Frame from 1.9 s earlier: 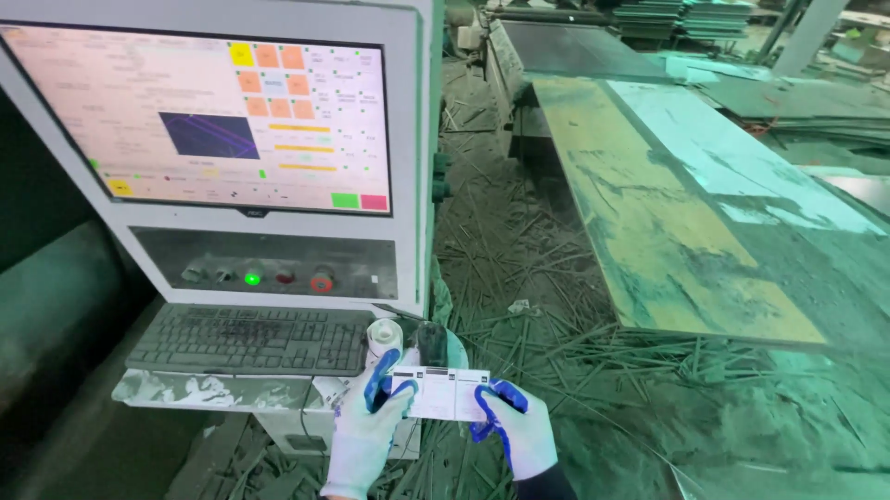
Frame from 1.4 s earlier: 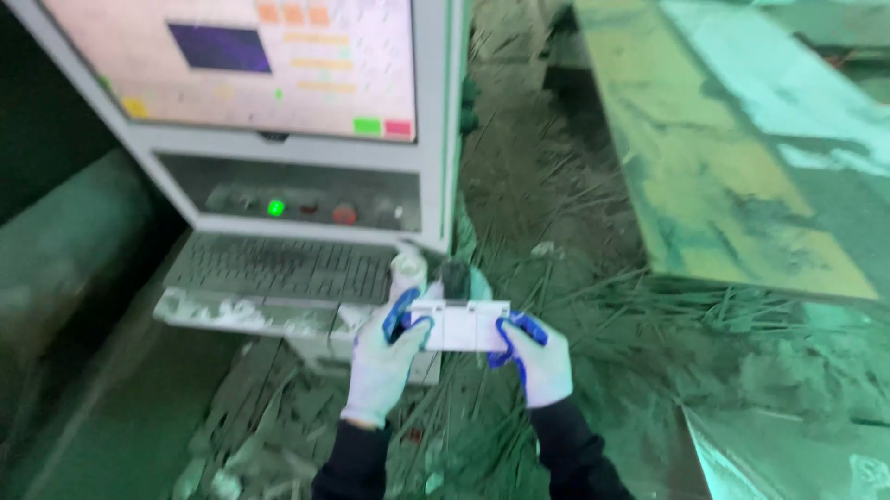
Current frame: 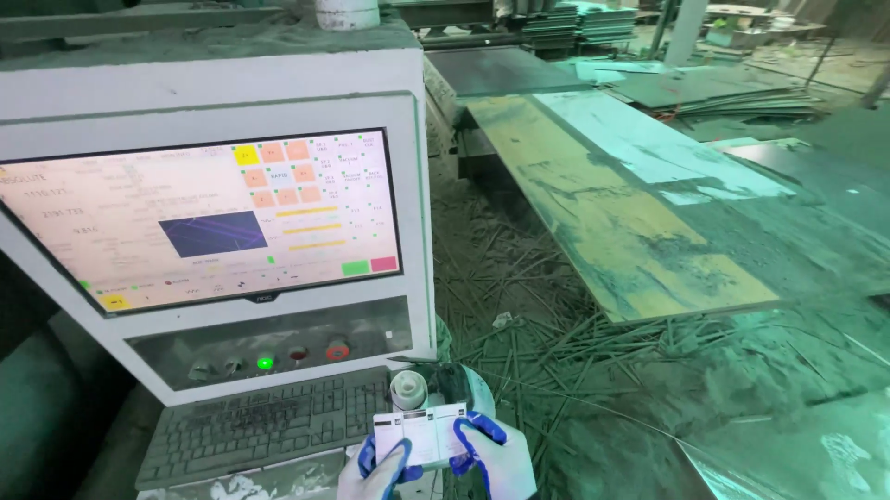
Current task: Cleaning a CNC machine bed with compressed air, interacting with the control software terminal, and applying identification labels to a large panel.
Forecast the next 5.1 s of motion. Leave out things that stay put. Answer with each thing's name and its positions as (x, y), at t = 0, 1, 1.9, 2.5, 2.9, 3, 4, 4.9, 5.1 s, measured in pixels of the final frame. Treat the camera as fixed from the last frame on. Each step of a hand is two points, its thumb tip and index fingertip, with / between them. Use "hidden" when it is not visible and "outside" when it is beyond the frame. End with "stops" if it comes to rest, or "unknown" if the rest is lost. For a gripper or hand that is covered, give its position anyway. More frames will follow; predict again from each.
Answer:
white printed label strip: (421, 435) (385, 456) (392, 449) stops
left hand: (405, 446)/(394, 435) (353, 464)/(354, 465) (355, 459)/(356, 456) (359, 456)/(359, 452) (360, 456)/(361, 452) (359, 456)/(358, 452) (355, 450)/(355, 452) (358, 452)/(362, 450) (360, 452)/(362, 450)
right hand: (457, 423)/(456, 423) (426, 444)/(426, 432) (435, 437)/(432, 427) (435, 434)/(433, 425) (432, 434)/(431, 424) (432, 433)/(430, 423) (425, 433)/(424, 424) (432, 434)/(431, 422) (434, 435)/(433, 423)

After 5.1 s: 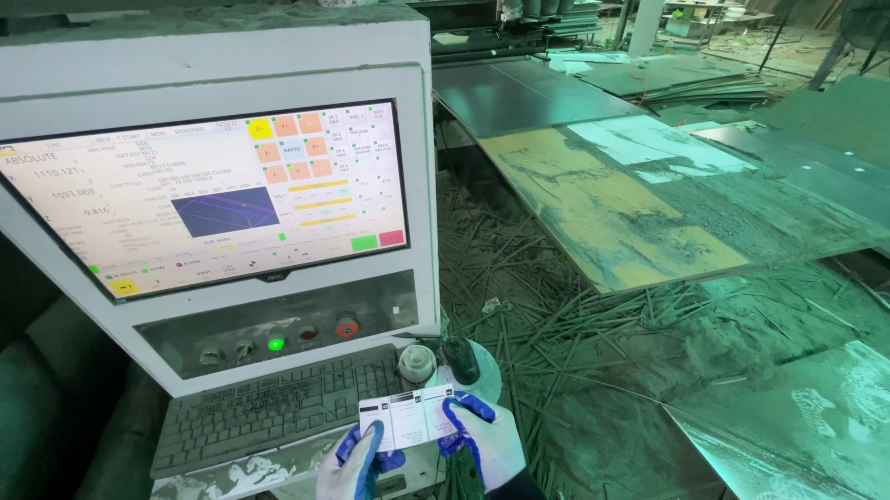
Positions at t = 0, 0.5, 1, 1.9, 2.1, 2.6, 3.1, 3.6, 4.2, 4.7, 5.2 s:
white printed label strip: (407, 418) (407, 418) (411, 417) (412, 415) (414, 418) (418, 418) (468, 407) (559, 411) (598, 435) (581, 432) (586, 429)
left hand: (379, 425)/(380, 424) (380, 424)/(380, 429) (382, 424)/(382, 425) (383, 425)/(382, 423) (385, 428)/(381, 426) (388, 429)/(388, 424) (438, 412)/(439, 407) (513, 410)/(520, 401) (543, 427)/(550, 429) (534, 427)/(540, 433) (536, 425)/(543, 424)
right hand: (448, 405)/(445, 395) (448, 404)/(445, 394) (450, 405)/(447, 395) (450, 405)/(447, 394) (451, 407)/(449, 398) (456, 406)/(455, 395) (513, 397)/(508, 399) (608, 414)/(596, 412) (646, 436)/(634, 435) (630, 432)/(617, 427) (634, 430)/(623, 425)

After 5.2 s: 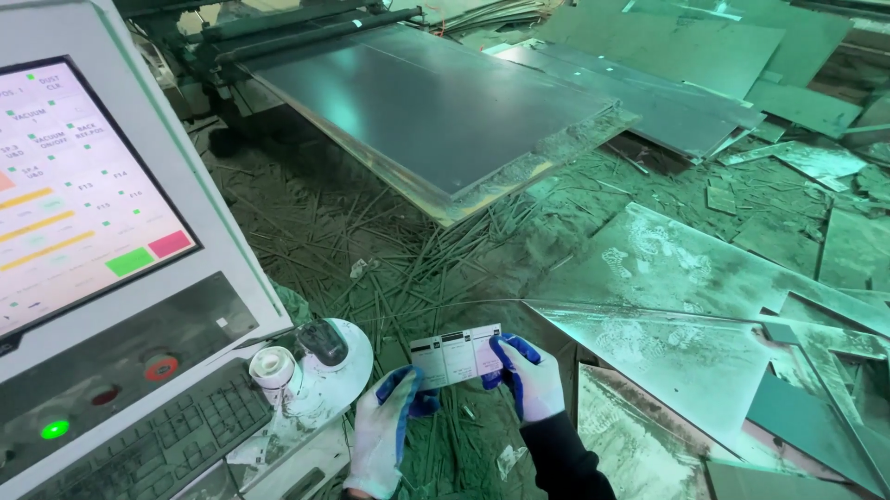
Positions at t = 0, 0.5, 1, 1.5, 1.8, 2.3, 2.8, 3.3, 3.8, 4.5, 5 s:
white printed label strip: (458, 357) (442, 358) (418, 372) (245, 479) outside outside outside outside outside outside outside
left hand: (413, 374)/(421, 368) (398, 376)/(405, 367) (384, 389)/(386, 372) (230, 496)/(230, 476) outside outside outside outside outside outside outside
right hand: (495, 340)/(486, 339) (478, 340)/(469, 338) (453, 352)/(445, 354) (328, 363)/(329, 341) (326, 345)/(332, 310) (321, 340)/(323, 313) (321, 344)/(319, 318) stops

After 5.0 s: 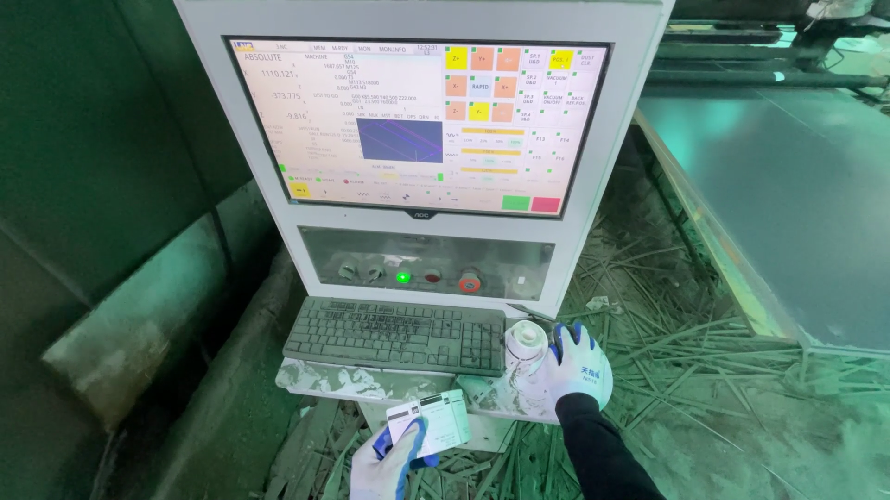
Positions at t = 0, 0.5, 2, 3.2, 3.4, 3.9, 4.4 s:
white printed label strip: (430, 422) (452, 414) outside outside outside outside outside
left hand: (418, 428)/(417, 418) (439, 418)/(440, 410) outside outside outside outside outside
right hand: (552, 347)/(561, 326) (589, 360)/(623, 343) outside outside outside outside outside

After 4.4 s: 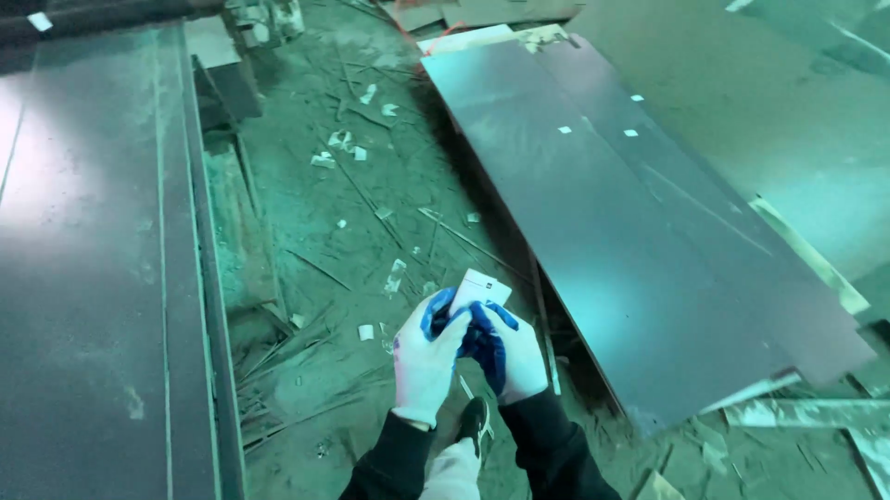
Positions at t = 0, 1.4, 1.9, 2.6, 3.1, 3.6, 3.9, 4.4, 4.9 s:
white printed label strip: (480, 296) (300, 82) (221, 114) (196, 121) (227, 152) (223, 159) (230, 157) (231, 167) (206, 170)
left hand: (470, 310)/(452, 291) (294, 91)/(291, 93) (215, 107)/(210, 108) (194, 123)/(203, 126) (217, 151)/(224, 166) (214, 156)/(224, 168) (216, 155)/(223, 171) (219, 165)/(221, 178) (196, 166)/(197, 182)
right hand: (477, 288)/(475, 299) (278, 71)/(274, 68) (204, 114)/(199, 116) (161, 94)/(148, 80) (202, 214)/(168, 233) (155, 101)/(128, 90) (191, 137)/(167, 120) (211, 237)/(185, 267) (161, 116)/(148, 103)

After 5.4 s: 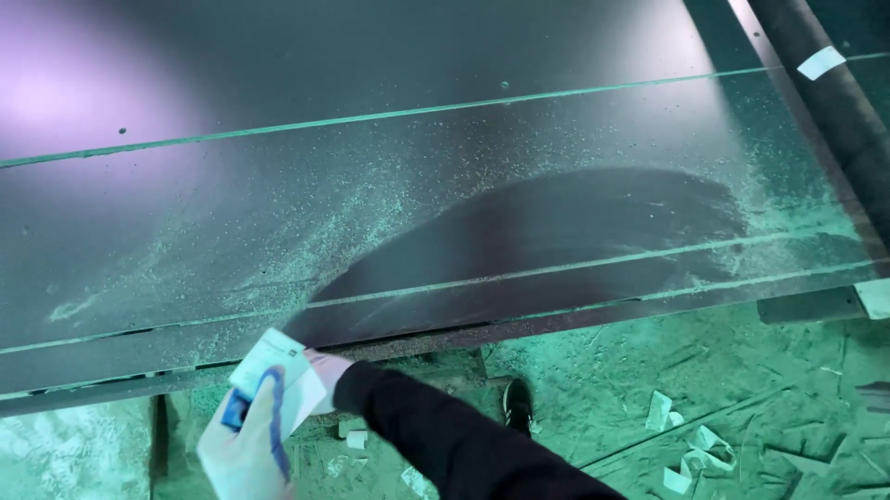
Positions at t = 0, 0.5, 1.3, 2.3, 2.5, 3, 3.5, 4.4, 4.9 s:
white printed label strip: (280, 381) (334, 385) (348, 375) (381, 367) (406, 365) (384, 365) (456, 323) (471, 296) (577, 285)
left hand: (268, 376)/(257, 373) (323, 374)/(317, 369) (338, 359)/(336, 355) (378, 358)/(374, 351) (399, 353)/(397, 344) (380, 355)/(376, 355) (444, 312)/(451, 308) (470, 283)/(474, 276) (574, 269)/(579, 276)
right hand: (263, 409)/(248, 389) (548, 282)/(593, 245) (468, 316)/(466, 269) (735, 301)/(785, 312) (734, 275)/(780, 263) (606, 267)/(620, 236) (564, 311)/(557, 277) (784, 418)/(795, 417) (714, 251)/(665, 229)

